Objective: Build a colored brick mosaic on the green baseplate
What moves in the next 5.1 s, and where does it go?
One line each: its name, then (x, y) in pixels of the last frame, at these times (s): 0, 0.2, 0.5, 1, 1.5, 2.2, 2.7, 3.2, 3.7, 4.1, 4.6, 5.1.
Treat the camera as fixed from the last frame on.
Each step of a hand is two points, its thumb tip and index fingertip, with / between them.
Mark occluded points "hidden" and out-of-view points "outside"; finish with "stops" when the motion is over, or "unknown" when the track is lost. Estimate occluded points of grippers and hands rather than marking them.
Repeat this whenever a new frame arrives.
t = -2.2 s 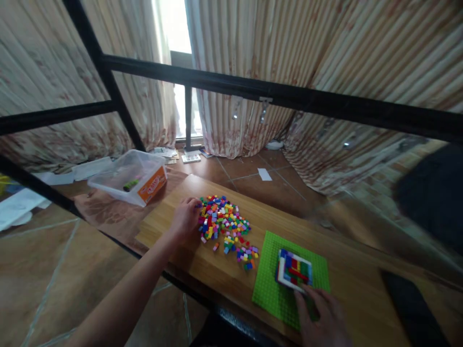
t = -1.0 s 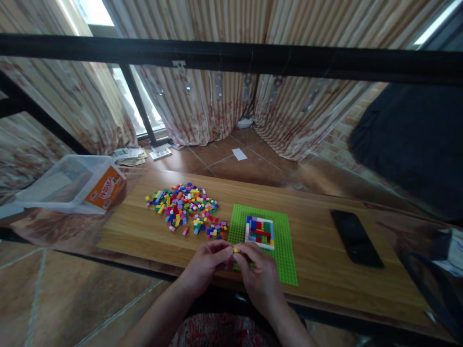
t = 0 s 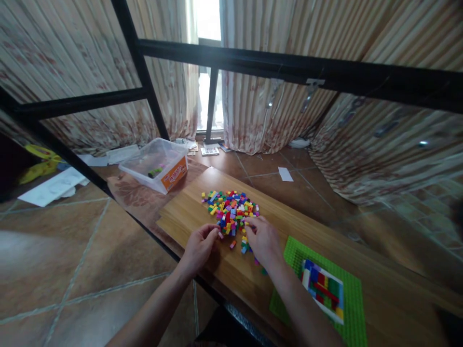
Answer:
small lime green brick: hidden hidden hidden hidden (241, 229) (238, 224) (238, 223) (241, 219) (244, 214) (245, 219) (243, 217) (241, 219)
left hand: (222, 228)/(223, 231) (222, 225)/(225, 228) (222, 225)/(226, 230) (246, 225)/(247, 230) (249, 233)/(249, 233) (253, 228)/(247, 227) (252, 226)/(246, 224) (247, 221)/(244, 218) (250, 218)/(246, 220) (252, 221)/(249, 226) (247, 218)/(245, 222) (240, 223)/(243, 221)
right hand: (247, 226)/(242, 221) (240, 219)/(237, 213) (244, 224)/(243, 220) (247, 234)/(247, 227) (252, 224)/(250, 231) (251, 227)/(249, 233) (252, 225)/(250, 232) (249, 222)/(244, 219) (248, 216)/(245, 210) (253, 219)/(243, 215) (253, 216)/(248, 213) (246, 222)/(241, 210)

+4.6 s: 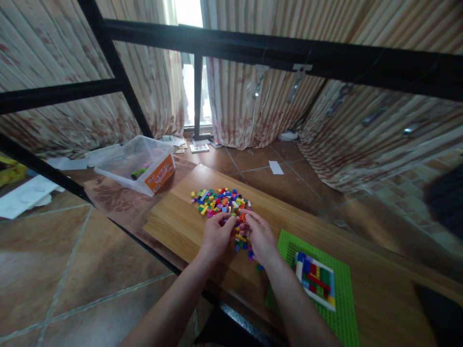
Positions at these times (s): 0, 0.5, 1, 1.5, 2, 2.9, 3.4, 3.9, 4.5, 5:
small orange brick: (241, 218) (238, 217) (251, 224) (328, 268) (319, 267) (313, 266) stops
small lime green brick: (234, 215) (233, 217) (233, 220) (268, 267) (270, 266) (280, 270) (311, 290) (327, 274) (315, 270) (315, 270)
left hand: (239, 216)/(237, 220) (232, 222)/(235, 219) (240, 224)/(234, 222) (278, 275)/(266, 271) (280, 275)/(267, 269) (291, 279)/(277, 275) (325, 301)/(310, 293) (310, 287)/(306, 276) (316, 288)/(318, 277) (316, 285)/(318, 277)
right hand: (245, 214)/(239, 210) (238, 220)/(233, 208) (250, 227)/(246, 219) (331, 274)/(323, 263) (327, 271)/(322, 257) (316, 259)/(313, 256) (326, 298)/(317, 284) (332, 282)/(324, 273) (326, 271)/(317, 267) (323, 268)/(317, 268)

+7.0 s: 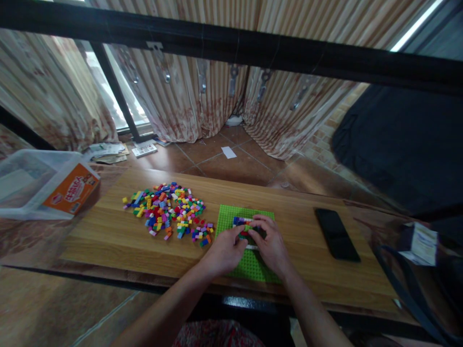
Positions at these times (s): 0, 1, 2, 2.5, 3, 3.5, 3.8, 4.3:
small light purple brick: hidden hidden (227, 228) (241, 236) (240, 228) (242, 226) stops
left hand: (245, 241)/(252, 232) (244, 243)/(247, 229) (233, 234)/(235, 225) (247, 238)/(244, 230) (244, 240)/(250, 230) (245, 239)/(250, 228) (246, 240)/(250, 225) (243, 241)/(246, 226)
right hand: (251, 230)/(249, 228) (250, 228)/(251, 222) (271, 224)/(268, 223) (244, 240)/(238, 235) (246, 223)/(241, 221) (247, 218)/(245, 217) (245, 218)/(243, 219) (252, 216)/(249, 215)

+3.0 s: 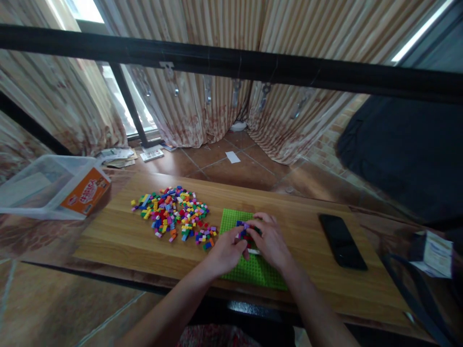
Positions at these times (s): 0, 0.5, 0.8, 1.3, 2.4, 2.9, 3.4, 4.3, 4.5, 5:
left hand: (247, 243)/(253, 234) (248, 243)/(253, 232) (249, 244)/(253, 230) (246, 245)/(249, 230) (184, 243)/(183, 238) (179, 238)/(182, 240) (182, 242)/(184, 235) (162, 212)/(167, 203) (164, 209)/(172, 205) (166, 212)/(173, 211)
right hand: (249, 227)/(244, 225) (250, 221)/(247, 221) (248, 222)/(246, 223) (255, 220)/(252, 219) (290, 251)/(286, 246) stops

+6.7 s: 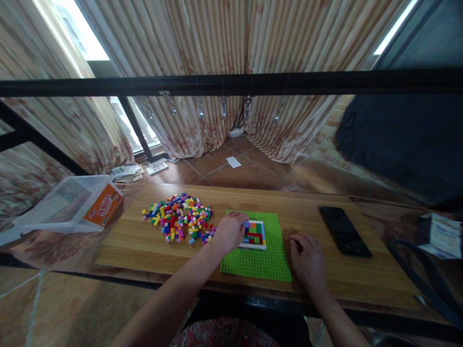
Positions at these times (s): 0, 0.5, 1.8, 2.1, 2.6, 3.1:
left hand: (242, 226)/(247, 227) (243, 227)/(246, 228) (242, 227)/(243, 231) (240, 226)/(241, 231) (237, 224)/(240, 214) (240, 223)/(246, 222)

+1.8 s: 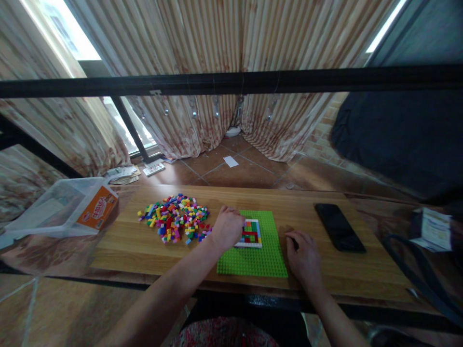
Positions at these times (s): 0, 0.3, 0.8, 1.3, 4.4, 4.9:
left hand: (238, 226)/(240, 230) (236, 225)/(238, 231) (234, 223)/(236, 213) (237, 222)/(243, 221) (169, 212)/(175, 208) (220, 228)/(228, 228)

